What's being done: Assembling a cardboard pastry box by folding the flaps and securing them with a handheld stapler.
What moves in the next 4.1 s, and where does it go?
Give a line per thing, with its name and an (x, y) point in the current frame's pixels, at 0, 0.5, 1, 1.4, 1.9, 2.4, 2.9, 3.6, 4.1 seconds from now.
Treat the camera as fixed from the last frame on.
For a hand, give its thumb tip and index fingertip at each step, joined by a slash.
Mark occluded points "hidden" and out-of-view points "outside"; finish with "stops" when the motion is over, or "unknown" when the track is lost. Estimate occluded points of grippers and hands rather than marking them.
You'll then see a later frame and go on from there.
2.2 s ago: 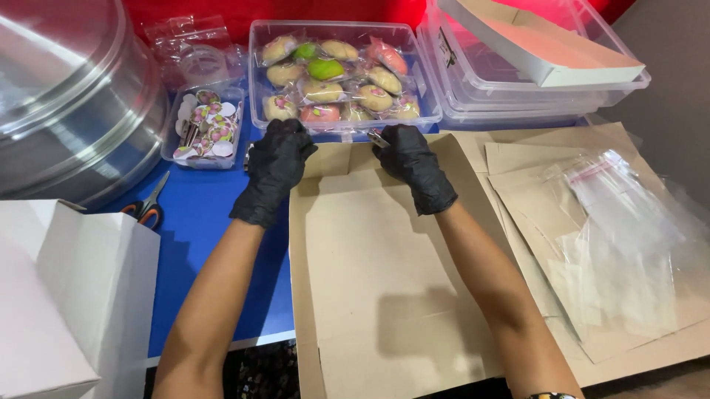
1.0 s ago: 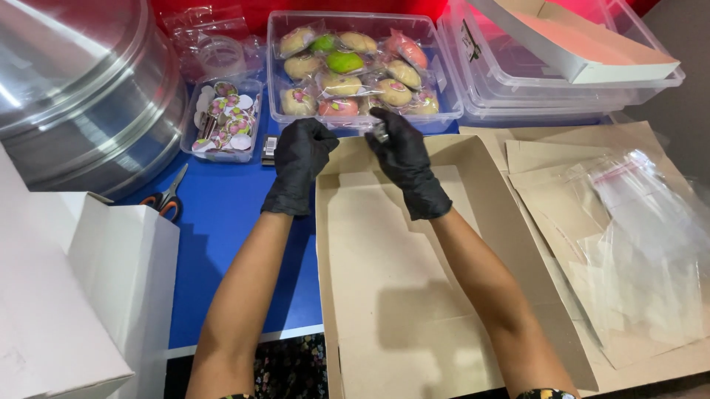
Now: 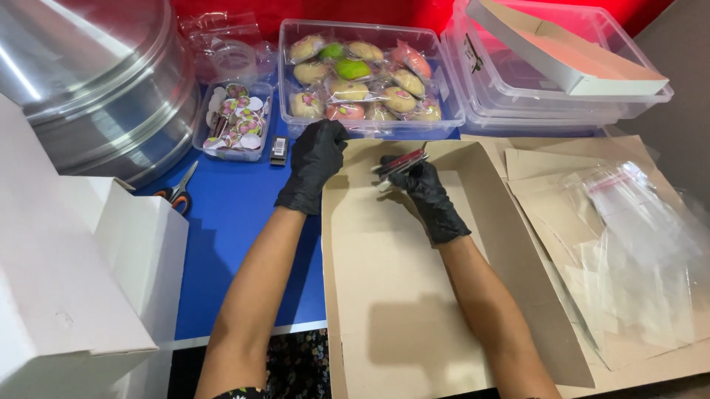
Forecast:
brown cardboard pastry box: (427, 283) (423, 281) (425, 280) (425, 279) (424, 278) (421, 277) (415, 275) (369, 279) (364, 257)
small red and metal stapler: (402, 165) (379, 118) (368, 122) (373, 119) (374, 122) (410, 93) (483, 101) (477, 148) (467, 132)
left hand: (344, 143)/(345, 135) (345, 146)/(337, 130) (346, 147)/(335, 117) (364, 148)/(356, 126) (364, 136)/(356, 127) (332, 146)/(342, 124) (326, 218)/(298, 175) (305, 172)/(319, 156) (350, 145)/(364, 121)
right hand: (382, 178)/(383, 161) (362, 136)/(368, 117) (354, 136)/(358, 123) (346, 138)/(355, 131) (353, 131)/(360, 130) (388, 93)/(392, 87) (465, 105)/(473, 112) (485, 137)/(467, 136) (461, 121)/(452, 127)

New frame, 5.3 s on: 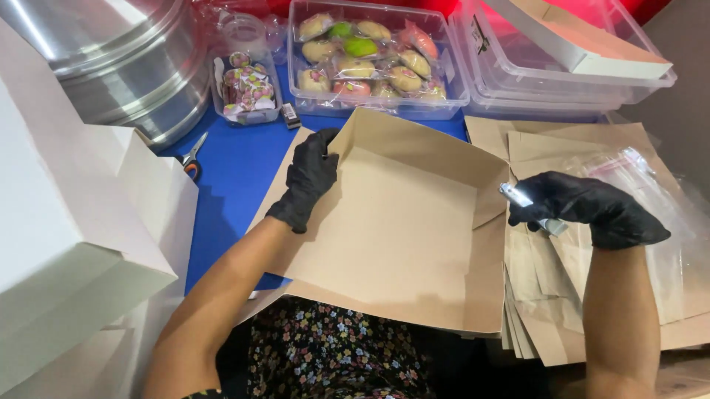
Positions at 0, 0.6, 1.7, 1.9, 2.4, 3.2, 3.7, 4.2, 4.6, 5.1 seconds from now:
brown cardboard pastry box: (394, 238) (391, 240) (394, 238) (390, 242) (400, 247) (386, 228) (358, 252) (354, 255) stops
small red and metal stapler: (530, 207) (347, 125) (354, 138) (354, 143) (355, 142) (418, 96) (464, 119) (456, 140) (455, 148) (451, 139)
left hand: (337, 154)/(340, 129) (324, 179)/(320, 153) (308, 199)/(282, 190) (304, 187)/(274, 169) (318, 163)/(313, 149) (347, 115)/(346, 111) (405, 163)/(412, 152) (400, 164)/(402, 153) (400, 156)/(402, 155) (396, 168)/(398, 165)
right hand: (526, 218)/(509, 196) (346, 147)/(342, 121) (352, 154)/(342, 130) (355, 156)/(345, 132) (353, 154)/(345, 129) (399, 88)/(399, 82) (493, 88)/(461, 94) (441, 133)/(447, 136) (439, 154)/(444, 149) (427, 154)/(435, 140)

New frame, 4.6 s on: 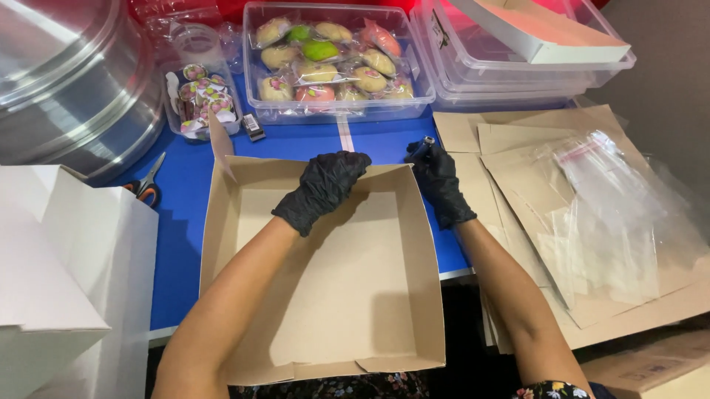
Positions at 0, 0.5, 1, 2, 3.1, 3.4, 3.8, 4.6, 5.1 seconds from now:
brown cardboard pastry box: (327, 266) (329, 269) (332, 269) (330, 270) (327, 265) (337, 262) (340, 260) (349, 263) (358, 264)
small red and metal stapler: (423, 149) (413, 143) (398, 149) (399, 149) (319, 162) (342, 141) (353, 128) (302, 158) (352, 111)
left hand: (366, 162)/(369, 161) (363, 175)/(367, 171) (362, 179)/(371, 158) (395, 172)/(380, 126) (231, 153)/(230, 137) (197, 166)/(205, 155) (200, 175)/(212, 167) (271, 144)/(266, 144) (266, 167)/(281, 153)
right hand: (408, 156)/(411, 151) (391, 160)/(397, 145) (377, 165)/(384, 159) (378, 162)/(384, 160) (319, 172)/(318, 153) (337, 159)/(341, 144) (349, 149)/(354, 139) (306, 169)/(306, 152) (343, 90)/(333, 105)

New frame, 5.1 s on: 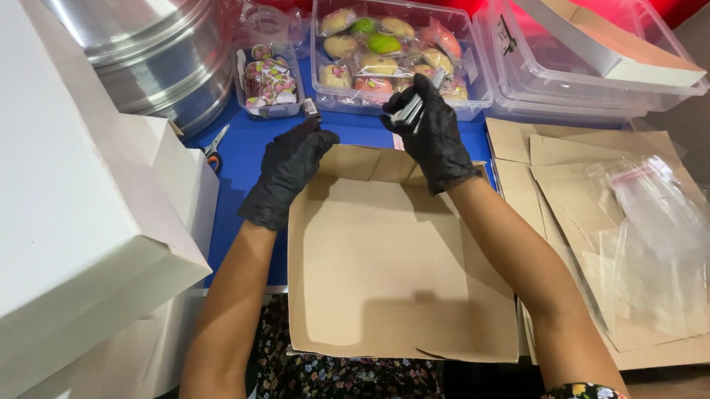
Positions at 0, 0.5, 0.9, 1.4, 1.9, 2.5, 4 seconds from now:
small red and metal stapler: (417, 103) (400, 107) (388, 114) (366, 122) (364, 123) (362, 121) (483, 104)
left hand: (320, 150)/(337, 138) (333, 149)/(337, 137) (333, 152)/(333, 142) (332, 147)/(334, 136) (337, 147)/(339, 136) (350, 150)/(341, 125) (321, 149)/(321, 129)
right hand: (412, 82)/(400, 96) (399, 100)/(385, 103) (373, 114)/(372, 113) (344, 149)/(349, 135) (343, 142)/(349, 136) (337, 137)/(347, 130) (470, 104)/(473, 105)

